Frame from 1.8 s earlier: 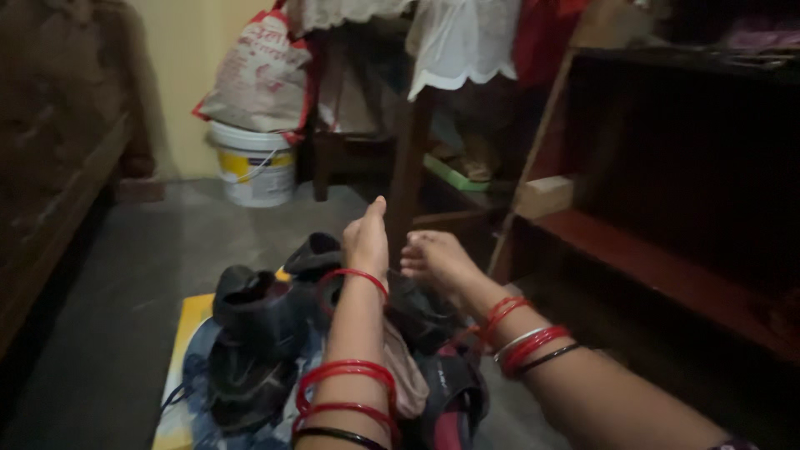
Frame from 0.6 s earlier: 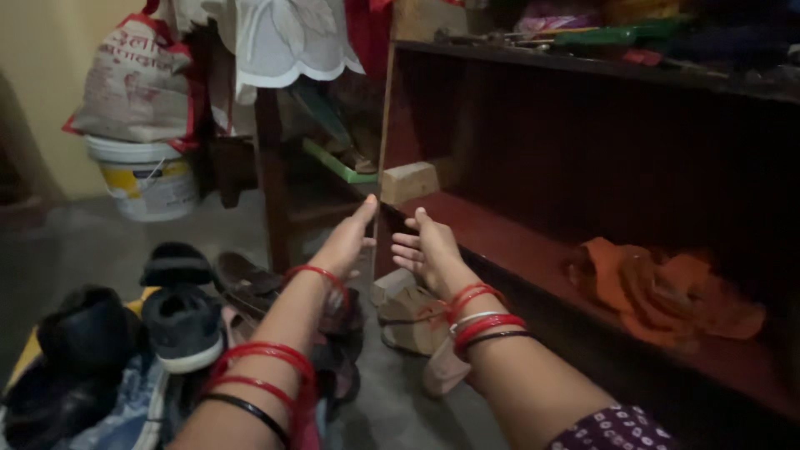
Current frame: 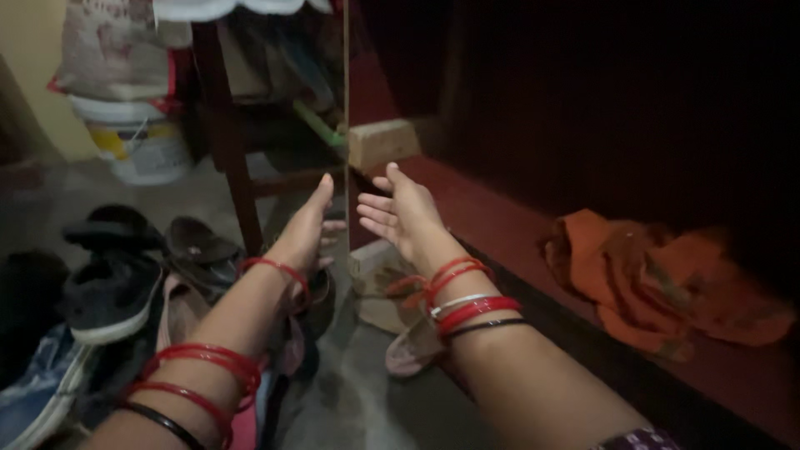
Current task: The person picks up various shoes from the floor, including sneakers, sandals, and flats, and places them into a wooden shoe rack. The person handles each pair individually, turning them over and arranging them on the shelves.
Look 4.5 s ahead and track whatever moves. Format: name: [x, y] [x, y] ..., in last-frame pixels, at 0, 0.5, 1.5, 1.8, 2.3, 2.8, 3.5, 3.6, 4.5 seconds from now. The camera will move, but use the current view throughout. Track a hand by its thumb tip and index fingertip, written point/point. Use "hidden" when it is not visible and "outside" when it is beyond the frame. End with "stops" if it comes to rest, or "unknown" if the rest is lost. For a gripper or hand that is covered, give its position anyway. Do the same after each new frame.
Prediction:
pink flat shoe with buckle: [412, 350] [412, 350] [445, 324] [429, 328] [380, 317] [265, 229] [107, 196] [115, 197] [204, 246]
left hand: [327, 180]/[331, 203] [371, 273]/[344, 249] [390, 344]/[370, 327] [387, 346]/[371, 320] [361, 333]/[360, 283] [279, 252]/[262, 229] [87, 197]/[66, 190] [94, 199]/[77, 194] [203, 283]/[190, 258]
right hand: [394, 167]/[375, 182] [375, 268]/[378, 273] [410, 369]/[414, 363] [395, 355]/[405, 351] [374, 308]/[367, 302] [261, 228]/[275, 235] [78, 263]/[92, 185] [86, 255]/[103, 190] [229, 281]/[242, 248]

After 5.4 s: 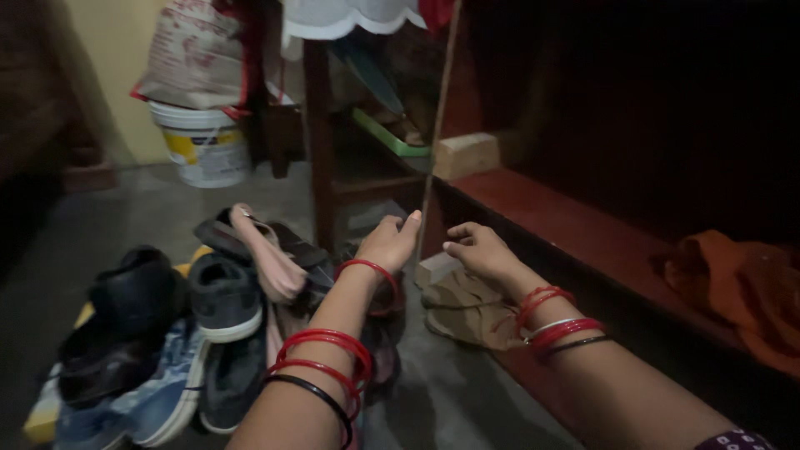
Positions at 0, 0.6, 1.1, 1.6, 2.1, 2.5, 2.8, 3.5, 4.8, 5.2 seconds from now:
tan strappy sandal: [475, 326] [475, 326] [475, 326] [524, 318] [498, 312] [466, 281] [434, 250] [309, 223] [317, 407] [317, 407]
left hand: [416, 213]/[398, 223] [472, 274]/[453, 277] [473, 293]/[451, 297] [481, 312]/[458, 307] [489, 298]/[459, 294] [442, 241]/[405, 242] [399, 213]/[376, 232] [275, 220]/[280, 219] [409, 206]/[394, 240] [451, 237]/[428, 243]
right hand: [445, 246]/[451, 234] [481, 311]/[488, 301] [484, 338]/[481, 316] [515, 338]/[515, 334] [520, 329]/[517, 325] [498, 297]/[483, 284] [475, 266]/[462, 252] [359, 258]/[349, 239] [432, 264]/[429, 249] [475, 283]/[473, 269]

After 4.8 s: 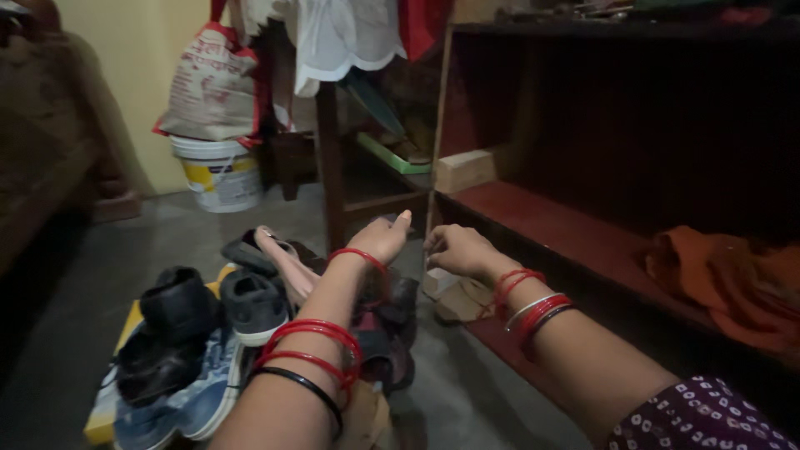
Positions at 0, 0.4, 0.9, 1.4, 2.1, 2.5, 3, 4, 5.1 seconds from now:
tan strappy sandal: [462, 300] [462, 300] [462, 300] [479, 274] [477, 276] [482, 273] [488, 286] [492, 311] [483, 324]
left hand: [409, 212]/[397, 243] [448, 238]/[429, 245] [471, 277]/[449, 271] [470, 287]/[448, 286] [471, 294]/[448, 292] [475, 286]/[450, 288] [479, 281]/[453, 282] [483, 286]/[455, 274] [487, 303]/[459, 283]
right hand: [432, 263]/[429, 250] [474, 279]/[471, 267] [478, 303]/[485, 297] [480, 325]/[478, 296] [489, 311]/[492, 294] [507, 316]/[506, 295] [505, 301]/[507, 302] [485, 300]/[493, 292] [486, 306]/[497, 312]

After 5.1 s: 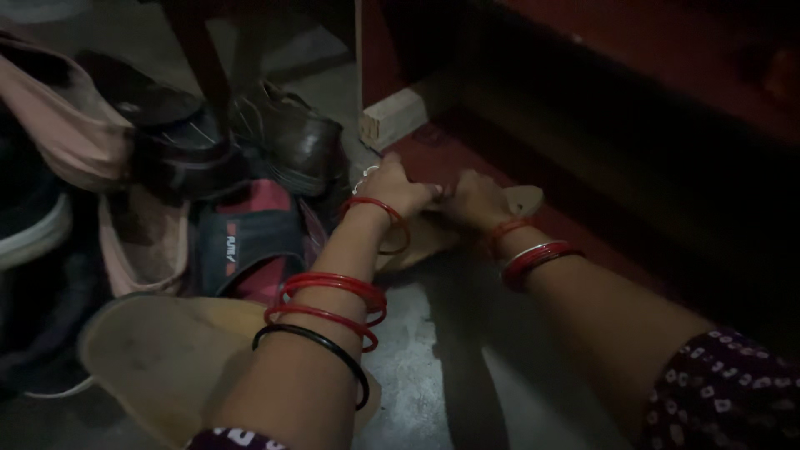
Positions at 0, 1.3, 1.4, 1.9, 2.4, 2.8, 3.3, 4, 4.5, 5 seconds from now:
tan strappy sandal: [200, 369] [200, 369] [200, 369] [200, 369] [200, 369] [198, 379] outside outside outside hidden
left hand: [439, 191]/[397, 161] outside outside outside [111, 343]/outside [112, 382]/[39, 350] outside outside outside outside
right hand: [437, 193]/[451, 200] outside outside [29, 383]/outside [131, 339]/[69, 325] [131, 344]/[60, 327] outside outside/[1, 173] outside outside

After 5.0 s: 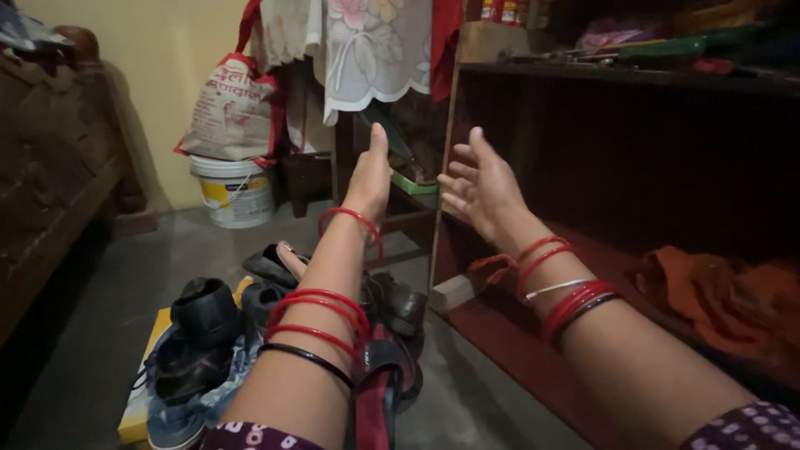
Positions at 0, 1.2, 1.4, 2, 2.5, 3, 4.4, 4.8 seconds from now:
orange cloth: [725, 304] [725, 304] [725, 304] [725, 304] [725, 304] [725, 304] [793, 284] [711, 277]
left hand: [375, 128]/[389, 159] [396, 141]/[412, 167] [415, 147]/[430, 171] [483, 176]/[491, 196] [460, 179]/[462, 203] [457, 124]/[463, 149] [614, 183]/[606, 205] [654, 201]/[625, 209]
right hand: [477, 133]/[454, 151] [531, 144]/[493, 160] [536, 148]/[501, 162] [579, 162]/[545, 174] [565, 177]/[529, 186] [590, 165]/[542, 165] [671, 262]/[697, 234] [631, 227]/[627, 233]

